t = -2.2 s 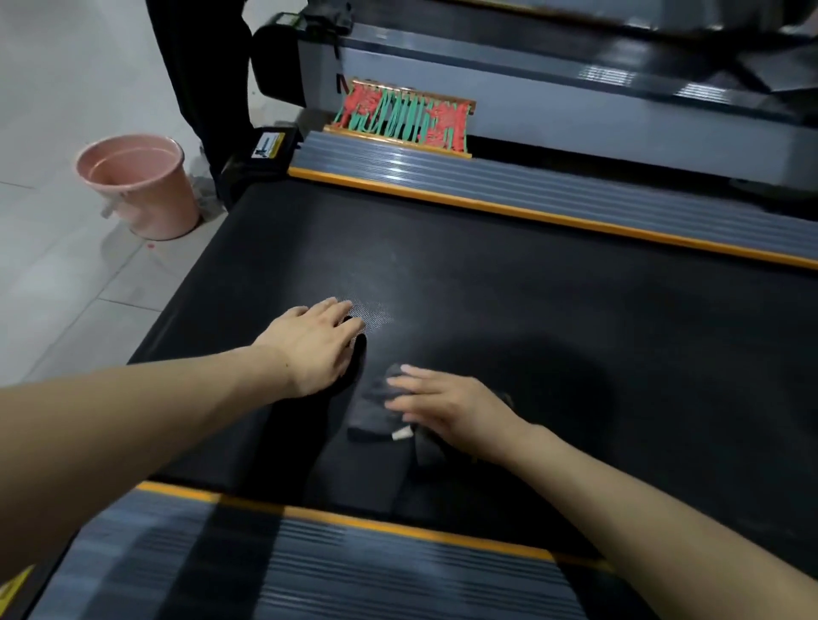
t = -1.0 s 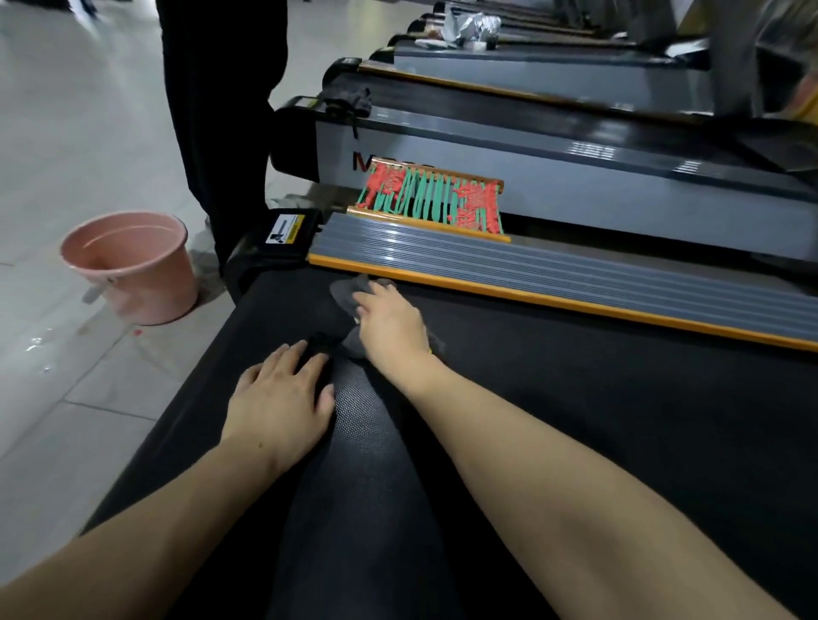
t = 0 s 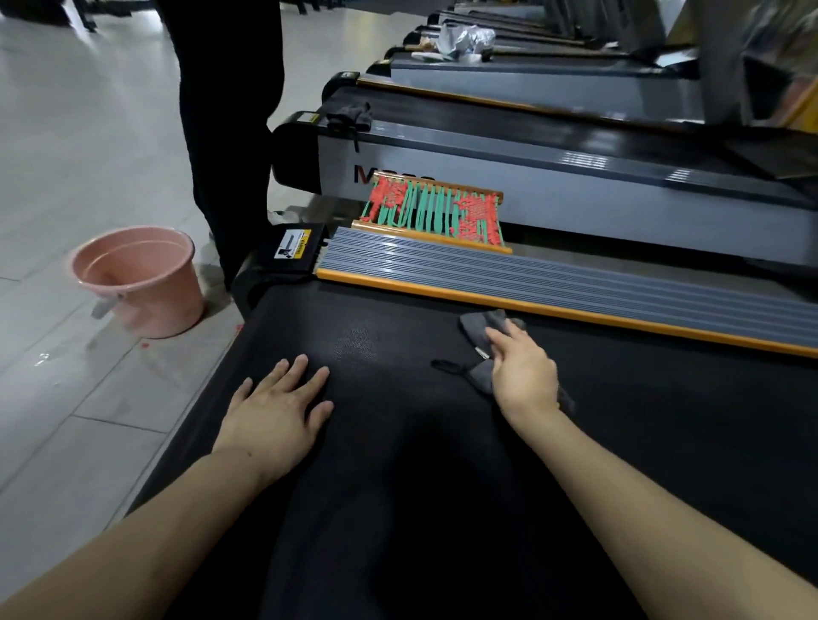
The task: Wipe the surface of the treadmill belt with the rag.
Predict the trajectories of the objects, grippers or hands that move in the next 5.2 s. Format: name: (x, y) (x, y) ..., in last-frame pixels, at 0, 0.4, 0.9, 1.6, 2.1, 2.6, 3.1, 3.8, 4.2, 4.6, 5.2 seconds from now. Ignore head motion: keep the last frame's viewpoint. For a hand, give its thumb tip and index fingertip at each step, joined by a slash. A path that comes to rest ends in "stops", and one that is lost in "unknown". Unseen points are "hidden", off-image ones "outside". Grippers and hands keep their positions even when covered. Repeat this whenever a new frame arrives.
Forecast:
dark gray rag: (496, 354) (370, 351) (352, 353) (346, 378) (497, 413) (460, 421) (317, 415) (299, 532) (401, 546) (430, 436) (418, 475)
left hand: (328, 395)/(325, 359) (323, 406)/(298, 366) (331, 430)/(293, 366) (323, 456)/(268, 384) (329, 458)/(287, 399) (302, 462)/(270, 403) (276, 489)/(246, 426) (237, 569)/(227, 487) (245, 605)/(250, 519) outside/(218, 530) outside/(236, 544)
right hand: (500, 348)/(490, 333) (376, 346)/(353, 328) (351, 349)/(336, 329) (342, 368)/(342, 338) (499, 409)/(501, 377) (461, 419)/(456, 387) (312, 410)/(301, 375) (276, 529)/(252, 485) (393, 548)/(371, 503) (430, 425)/(414, 394) (418, 464)/(405, 429)

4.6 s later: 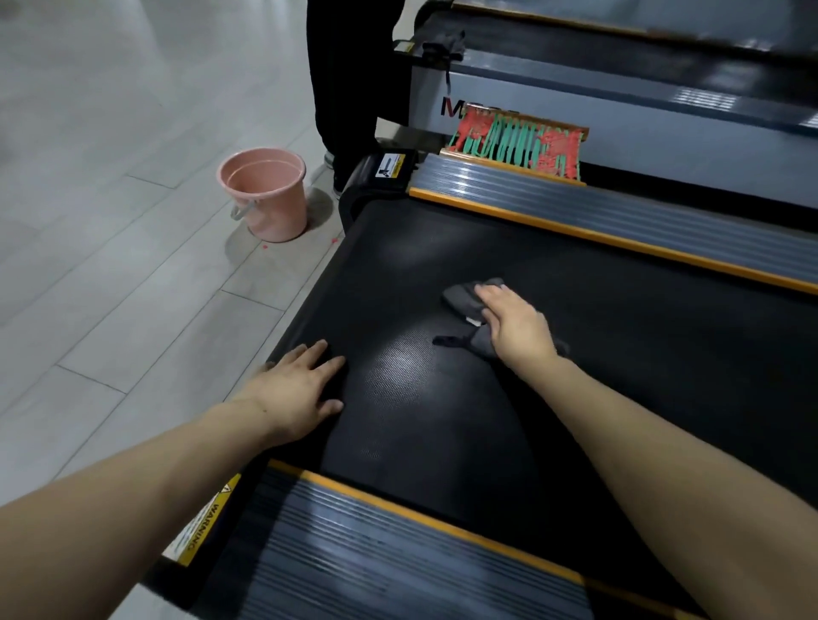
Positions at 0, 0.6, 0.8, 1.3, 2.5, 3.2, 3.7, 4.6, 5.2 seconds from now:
dark gray rag: (488, 318) (476, 341) (442, 462) (424, 394) (366, 439) (374, 368) (392, 259) (387, 222) (370, 220)
left hand: (344, 398)/(342, 348) (355, 411)/(353, 359) (357, 410)/(357, 357) (330, 382)/(334, 338) (302, 393)/(310, 342) (310, 351)/(311, 317) (319, 330)/(321, 297) (322, 316)/(323, 284) (317, 321)/(319, 287)
right hand: (490, 310)/(480, 286) (478, 333)/(471, 307) (434, 471)/(410, 439) (423, 384)/(406, 356) (357, 446)/(328, 437) (361, 362)/(346, 351) (382, 253)/(375, 241) (382, 211)/(374, 201) (362, 213)/(355, 207)

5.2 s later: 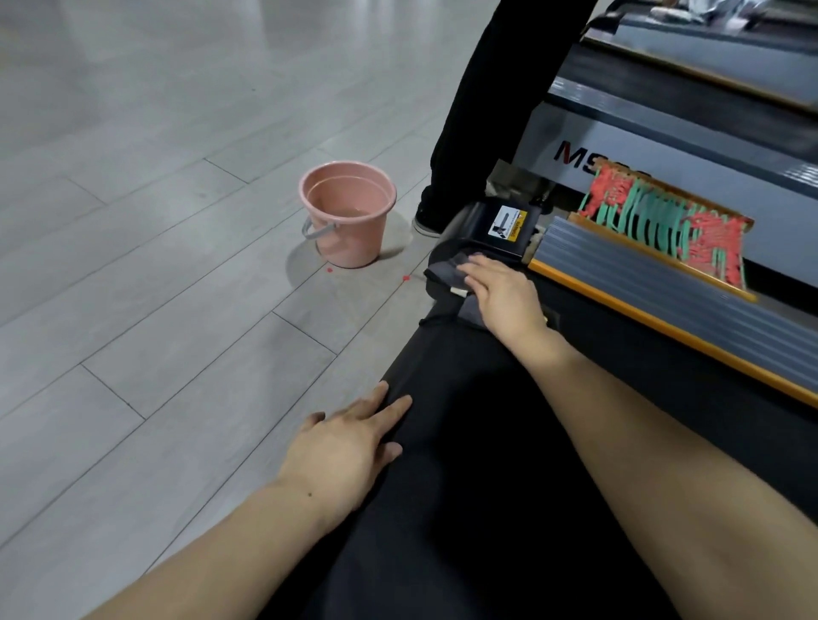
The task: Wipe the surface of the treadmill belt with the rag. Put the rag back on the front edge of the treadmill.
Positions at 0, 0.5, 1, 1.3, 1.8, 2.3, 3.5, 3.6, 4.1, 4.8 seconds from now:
dark gray rag: (476, 291) (476, 298) (453, 347) (382, 496) (361, 510) (359, 486) outside outside outside hidden
left hand: (398, 433)/(408, 382) (374, 441)/(389, 393) (326, 468)/(330, 429) (300, 462)/(303, 418) (261, 484)/(268, 436) (239, 501)/(258, 447) outside outside outside unknown
right hand: (469, 281)/(461, 271) (472, 281)/(462, 270) (443, 332)/(431, 318) (371, 493)/(352, 471) (353, 501)/(332, 483) (349, 477)/(333, 459) outside outside outside unknown

